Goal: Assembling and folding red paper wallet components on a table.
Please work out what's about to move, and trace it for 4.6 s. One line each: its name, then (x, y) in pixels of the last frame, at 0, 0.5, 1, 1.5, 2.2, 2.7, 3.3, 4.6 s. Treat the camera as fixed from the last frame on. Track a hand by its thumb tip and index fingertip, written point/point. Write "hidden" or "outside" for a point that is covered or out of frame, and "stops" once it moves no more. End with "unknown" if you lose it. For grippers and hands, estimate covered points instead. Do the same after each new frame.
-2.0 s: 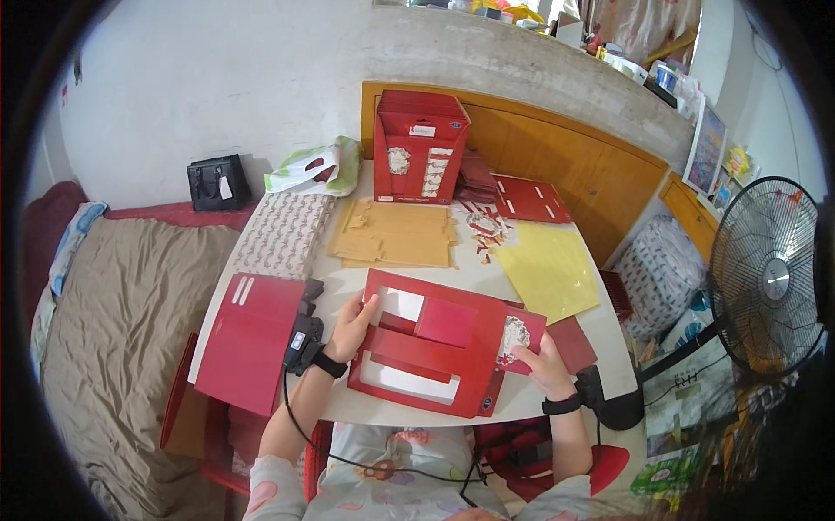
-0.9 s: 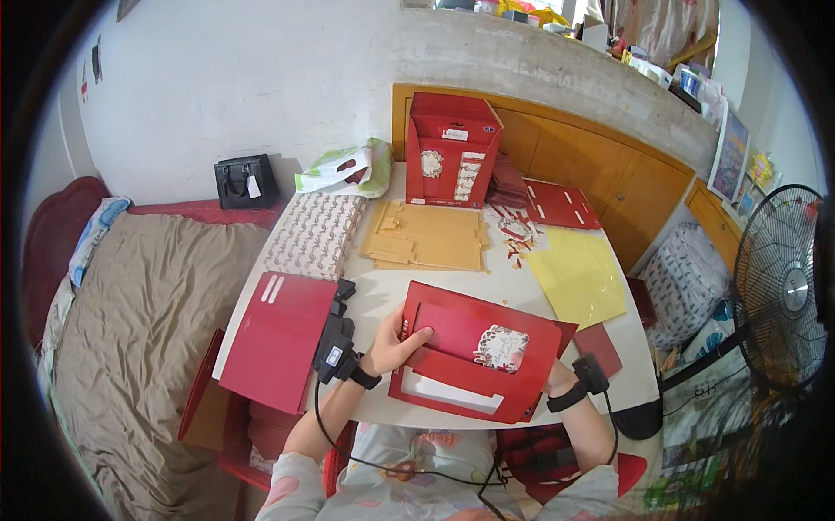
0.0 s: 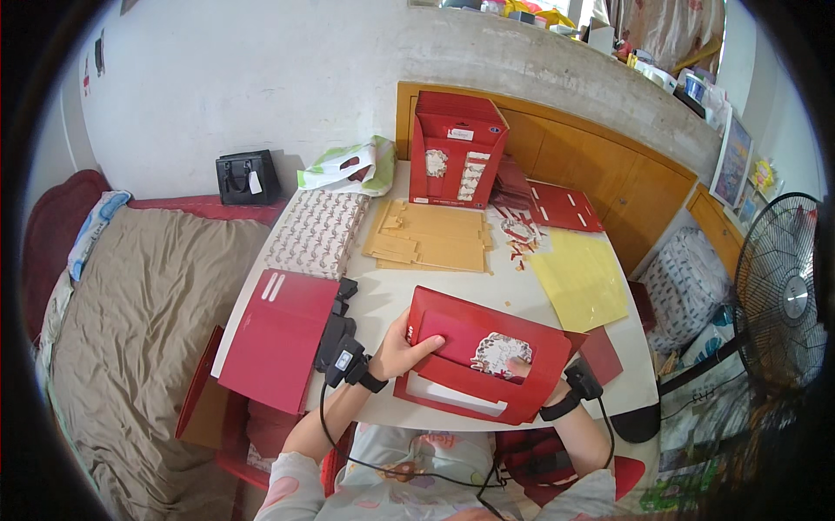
red cardboard sleeve with two windows: (480, 362) (473, 359) (472, 355) (473, 357) (471, 354) (470, 351) (464, 356) (452, 339)
red envelope with white floral label: (476, 346) (473, 336) (469, 333) (469, 333) (468, 328) (466, 326) (458, 327) (442, 308)
left hand: (442, 341)/(438, 308) (436, 327)/(434, 309) (430, 326)/(430, 311) (434, 330)/(430, 311) (431, 325)/(428, 309) (428, 321)/(426, 308) (428, 326)/(415, 311) (446, 347)/(446, 310)
right hand: (514, 352)/(506, 333) (526, 351)/(517, 333) (532, 341)/(526, 341) (534, 342)/(526, 338) (543, 345)/(534, 328) (543, 351)/(533, 329) (532, 348)/(517, 334) (506, 314)/(506, 311)

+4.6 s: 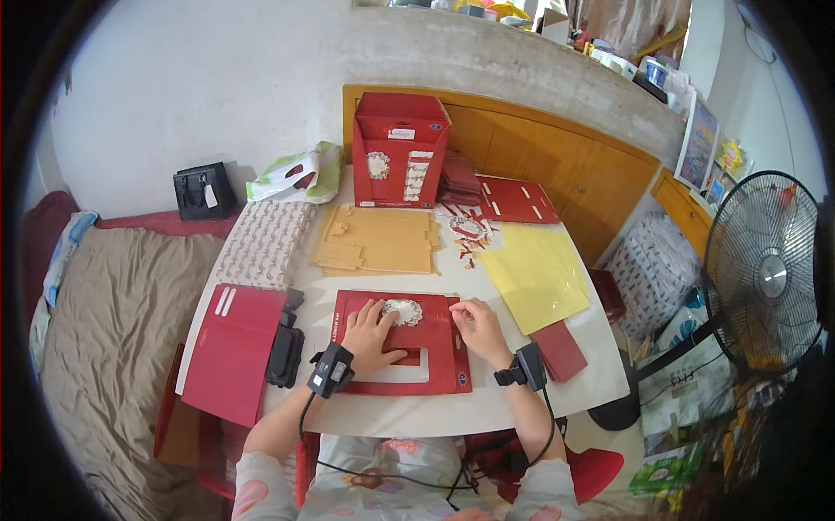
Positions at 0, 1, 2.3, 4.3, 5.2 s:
patterned paper sheet with white back: (267, 242) (267, 242) (267, 242) (265, 236) (438, 269)
left hand: (397, 351)/(394, 313) (297, 294)/(285, 286) (276, 281)/(269, 275) (265, 273)/(260, 273) (339, 290)/(346, 290)
right hand: (456, 314)/(456, 311) (453, 320)/(451, 314) (453, 320)/(452, 316) (454, 320)/(454, 315) (468, 295)/(467, 280)

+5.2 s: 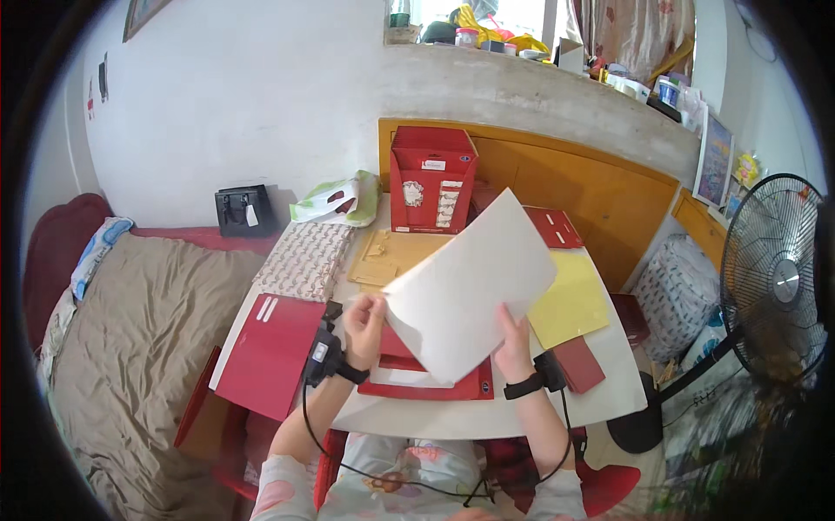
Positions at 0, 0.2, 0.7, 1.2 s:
patterned paper sheet with white back: (467, 287) (510, 288) (558, 282) (486, 335)
left hand: (378, 301)/(384, 301) (421, 363)/(415, 327) (423, 383)/(431, 360) (414, 333)/(430, 318)
right hand: (493, 310)/(493, 298) (540, 306)/(546, 292) (585, 303)/(588, 290) (513, 354)/(515, 338)

